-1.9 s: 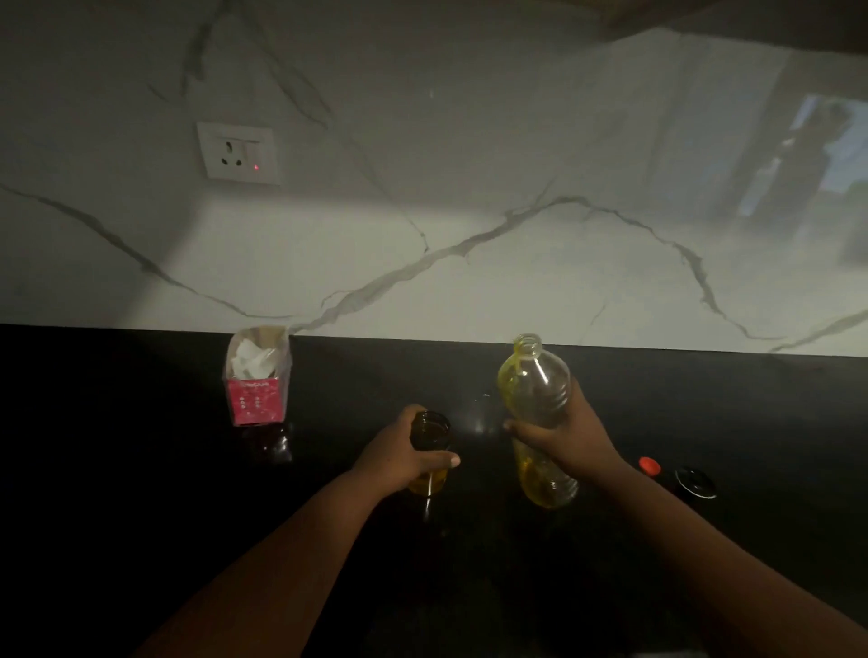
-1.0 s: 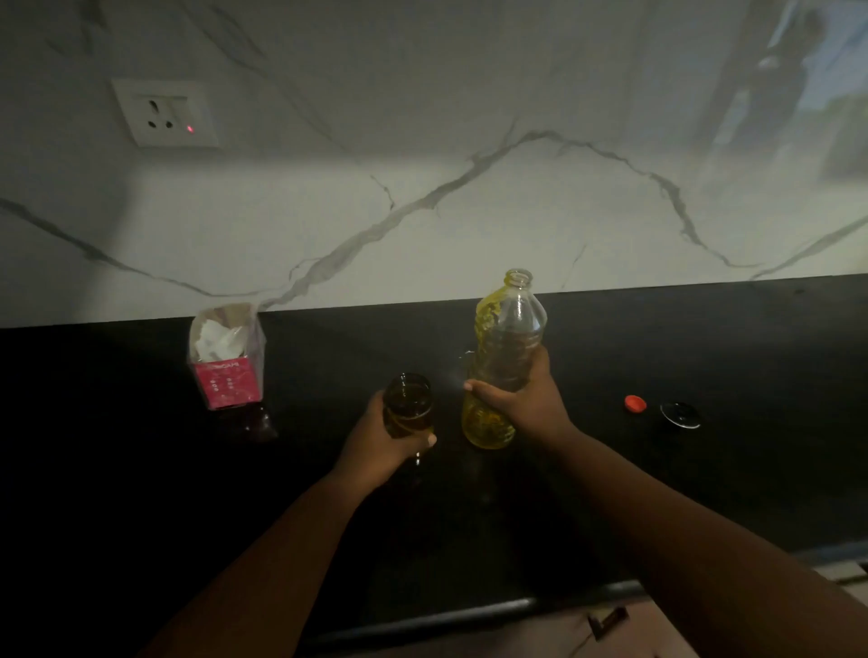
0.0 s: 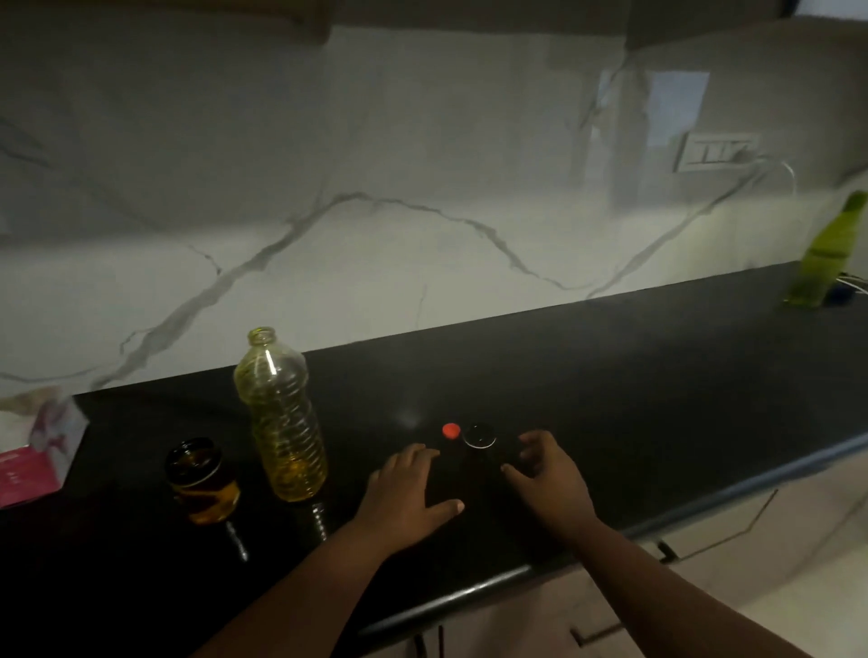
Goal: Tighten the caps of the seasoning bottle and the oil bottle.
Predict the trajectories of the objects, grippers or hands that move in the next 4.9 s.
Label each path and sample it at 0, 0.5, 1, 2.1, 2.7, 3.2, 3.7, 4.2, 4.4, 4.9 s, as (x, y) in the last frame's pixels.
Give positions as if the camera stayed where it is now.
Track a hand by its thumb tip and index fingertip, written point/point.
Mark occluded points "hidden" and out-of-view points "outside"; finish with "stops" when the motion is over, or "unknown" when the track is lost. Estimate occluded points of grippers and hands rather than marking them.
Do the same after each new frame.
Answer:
large clear plastic oil bottle: (282, 418) (282, 418) (282, 418) (282, 418) (282, 418) (282, 418) (282, 418) (282, 418) (282, 418) (334, 403)
black seasoning bottle lid: (479, 436) (479, 436) (480, 434) (207, 448) (179, 453) (186, 454) (189, 454) stops
left hand: (461, 499)/(436, 442) (474, 496)/(429, 441) (469, 514)/(427, 450) (201, 491)/(151, 458) (201, 487)/(185, 436) (202, 478)/(204, 451) (236, 460)/(182, 366) (308, 406)/(228, 343) (322, 402)/(253, 349) (359, 394)/(298, 347)
right hand: (501, 467)/(519, 437) (480, 475)/(500, 439) (469, 448)/(497, 416) (212, 457)/(197, 425) (180, 445)/(174, 435) (190, 450)/(182, 437) (195, 434)/(192, 425) (420, 440)/(415, 425) (450, 444)/(453, 425) (441, 433)/(451, 422)

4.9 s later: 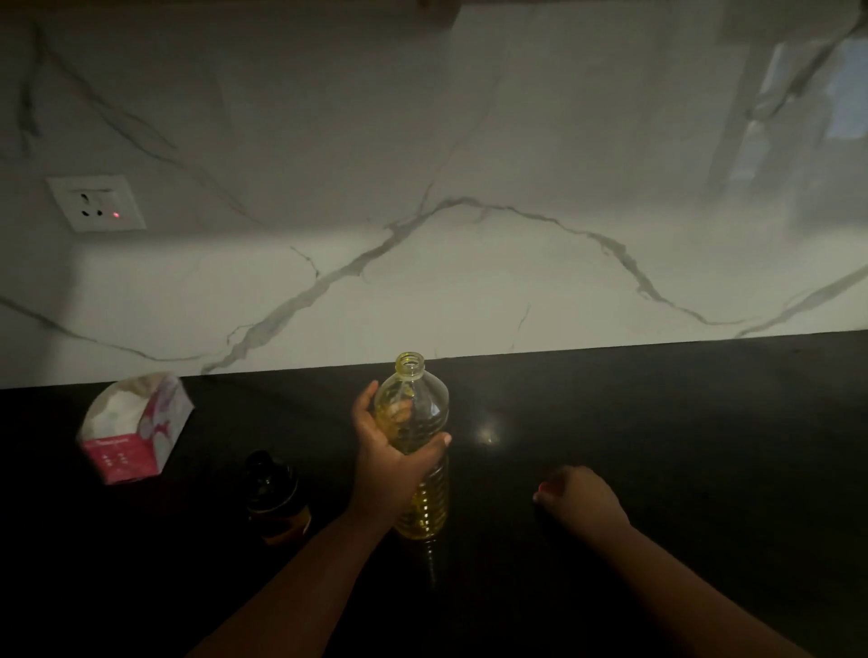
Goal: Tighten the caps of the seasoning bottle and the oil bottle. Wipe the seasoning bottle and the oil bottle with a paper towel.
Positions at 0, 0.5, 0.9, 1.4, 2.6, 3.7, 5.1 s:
large clear plastic oil bottle: (416, 448) (437, 449) (436, 459) (435, 463) (431, 448) stops
red oil bottle cap: (547, 487) (478, 352) (443, 357) (431, 361) hidden hidden (431, 362)
white paper towel: (118, 412) (118, 412) (118, 412) (118, 412) (118, 412) (116, 412) (291, 479)
left hand: (445, 443)/(384, 381) (466, 446)/(420, 387) (472, 453)/(415, 389) (470, 451)/(419, 389) (305, 400)/(221, 338) (133, 433)/(77, 388) (243, 455)/(248, 389)
right hand: (535, 496)/(548, 482) (474, 364)/(454, 334) (438, 373)/(412, 355) (430, 376)/(401, 348) (294, 325)/(292, 275) (90, 417)/(118, 403) (292, 457)/(280, 455)

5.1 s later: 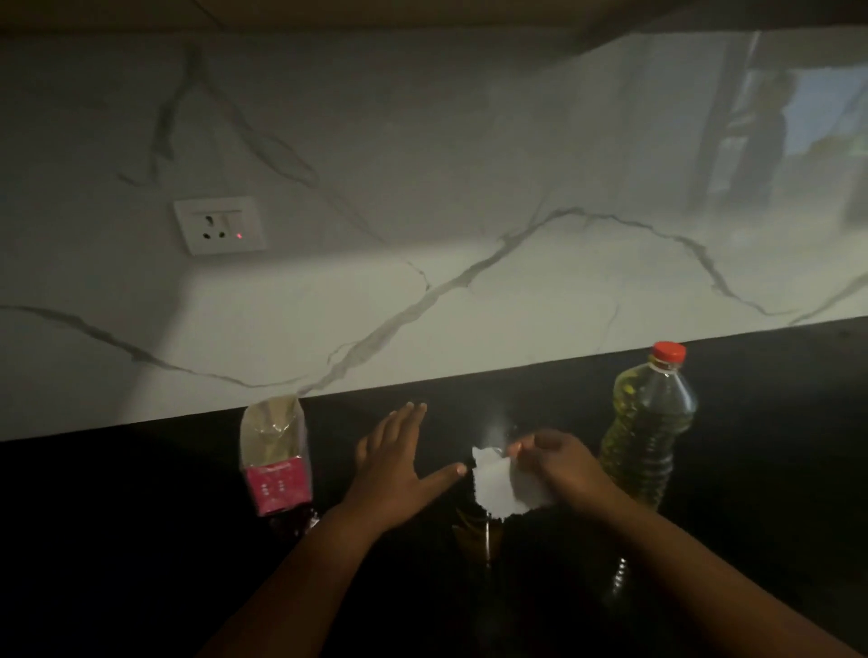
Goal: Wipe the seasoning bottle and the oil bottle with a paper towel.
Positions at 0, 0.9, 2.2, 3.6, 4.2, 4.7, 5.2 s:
small glass seasoning bottle: (479, 532) (478, 522) (485, 543) (482, 549) (481, 558) stops
black seasoning bottle lid: hidden (469, 480) (475, 500) (472, 504) (470, 509) stops
white paper towel: (505, 483) (517, 510) (511, 552) (510, 530) (507, 518) (505, 556) (504, 529)
left hand: (460, 463)/(422, 400) (504, 478)/(491, 458) (514, 488)/(508, 487) (520, 531)/(477, 440) (518, 544)/(453, 457) (508, 548)/(448, 454) (513, 539)/(460, 457)
right hand: (514, 459)/(508, 458) (521, 492)/(506, 493) (516, 535)/(499, 527) (509, 519)/(502, 506) (504, 512)/(496, 502) (512, 546)/(507, 535) (515, 549)/(509, 552)

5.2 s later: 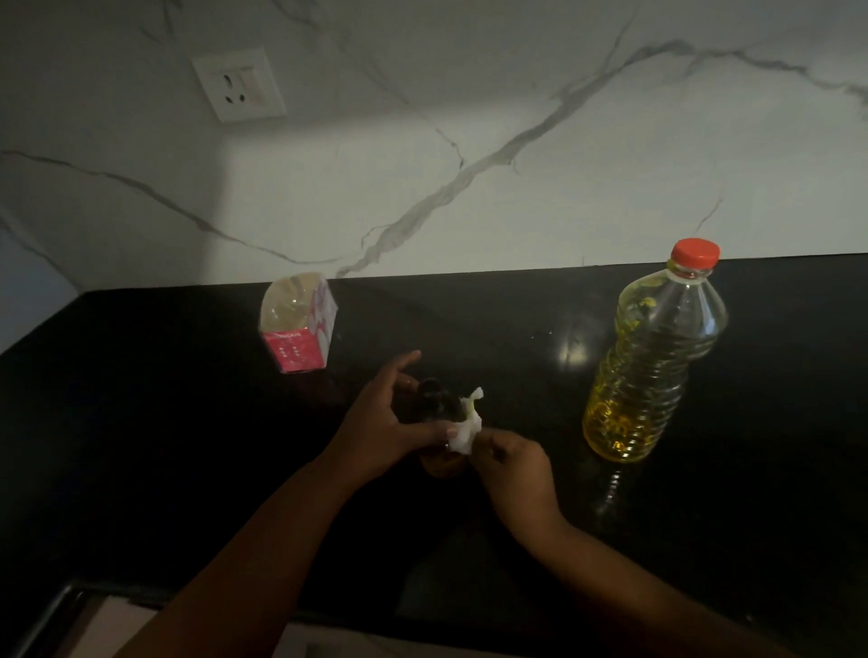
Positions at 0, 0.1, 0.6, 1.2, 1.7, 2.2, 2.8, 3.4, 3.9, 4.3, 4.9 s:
black seasoning bottle lid: (435, 403) (435, 403) (434, 407) (426, 411) (417, 409) (400, 404) (399, 403) (409, 402) (412, 407) (404, 406) (413, 410)
white paper towel: (465, 425) (466, 422) (469, 441) (464, 470) (456, 451) (425, 393) (440, 409) (441, 423) (445, 417) (445, 416) (447, 432)
left hand: (456, 434)/(427, 350) (456, 435)/(427, 351) (445, 441)/(417, 351) (455, 454)/(430, 353) (428, 453)/(433, 349) (417, 442)/(419, 347) (417, 446)/(434, 345) (424, 444)/(437, 339) (428, 456)/(443, 345) (432, 448)/(418, 343) (426, 458)/(442, 333)
right hand: (473, 444)/(456, 445) (468, 439)/(456, 422) (474, 445)/(458, 436) (468, 463)/(456, 459) (465, 457)/(455, 449) (442, 392)/(427, 380) (432, 424)/(436, 400) (444, 418)/(435, 423) (463, 419)/(443, 418) (459, 413)/(442, 410) (468, 434)/(443, 428)

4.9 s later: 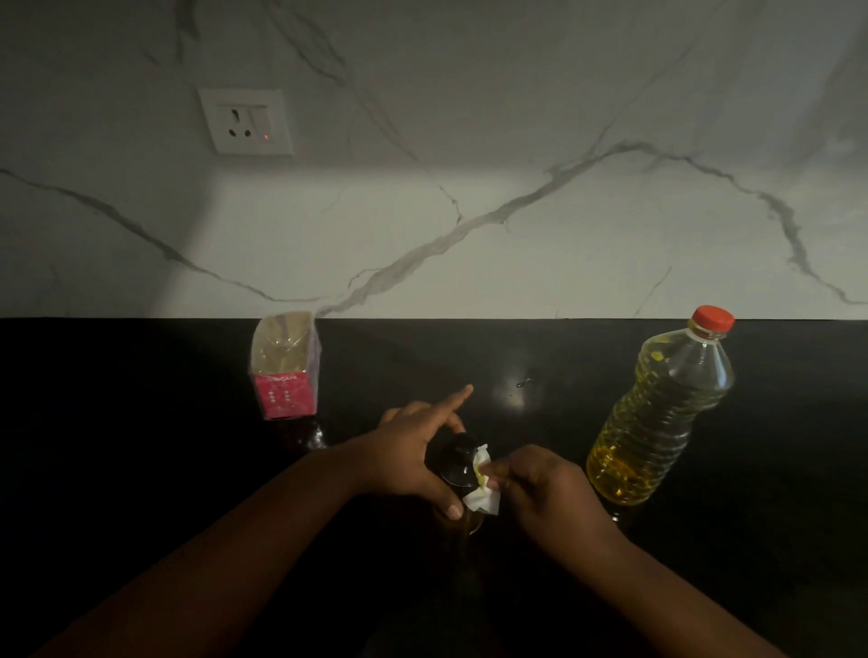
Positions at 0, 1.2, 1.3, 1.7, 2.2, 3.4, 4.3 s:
large clear plastic oil bottle: (660, 412) (660, 412) (660, 412) (660, 412) (656, 412) (638, 412) (637, 419)
red oil bottle cap: (713, 319) (713, 319) (713, 319) (713, 319) (712, 319) (687, 319) (690, 331)
white paper towel: (483, 482) (482, 464) (484, 460) (593, 461) (756, 376) (668, 483) (656, 484)
left hand: (463, 510)/(474, 381) (461, 496)/(466, 383) (453, 500)/(468, 388) (525, 419)/(513, 341) (746, 329)/(755, 286) (705, 320)/(724, 305) (705, 323)/(722, 333)
right hand: (503, 482)/(481, 478) (493, 457)/(475, 452) (499, 457)/(481, 452) (608, 459)/(596, 453) (772, 380)/(764, 371) (672, 490)/(667, 482) (663, 490)/(653, 490)

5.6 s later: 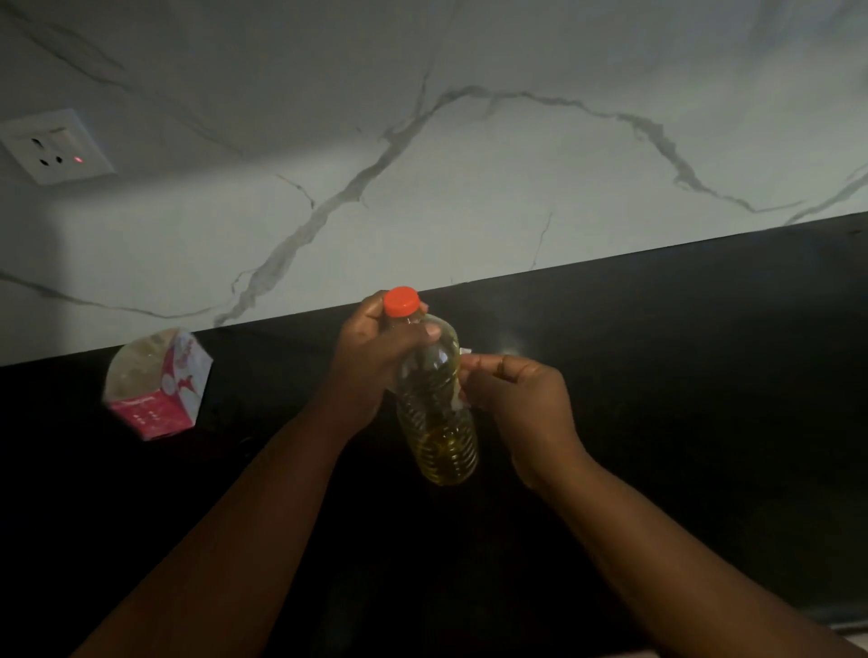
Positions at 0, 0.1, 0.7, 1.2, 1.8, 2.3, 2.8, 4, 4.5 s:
large clear plastic oil bottle: (433, 393) (426, 396) (422, 402) (419, 403) (422, 419) (430, 427) (427, 430) (434, 419) (433, 416)
red oil bottle cap: (401, 301) (395, 304) (386, 312) (388, 312) (385, 330) (348, 294) hidden hidden hidden
white paper towel: (462, 377) (457, 401) (448, 370) (467, 468) (443, 386) (481, 472) (462, 385) (478, 418) (471, 394)
left hand: (436, 329)/(431, 309) (429, 336)/(428, 316) (430, 339)/(421, 322) (432, 340)/(421, 325) (431, 317)/(408, 336) (429, 296)/(455, 338) (422, 302)/(455, 343) (434, 304)/(433, 309) (428, 309)/(406, 305)
right hand: (469, 376)/(455, 371) (459, 399)/(447, 394) (458, 375)/(449, 361) (467, 466)/(465, 461) (445, 384)/(432, 382) (474, 473)/(478, 471) (465, 389)/(457, 382) (476, 426)/(471, 429) (472, 389)/(462, 386)

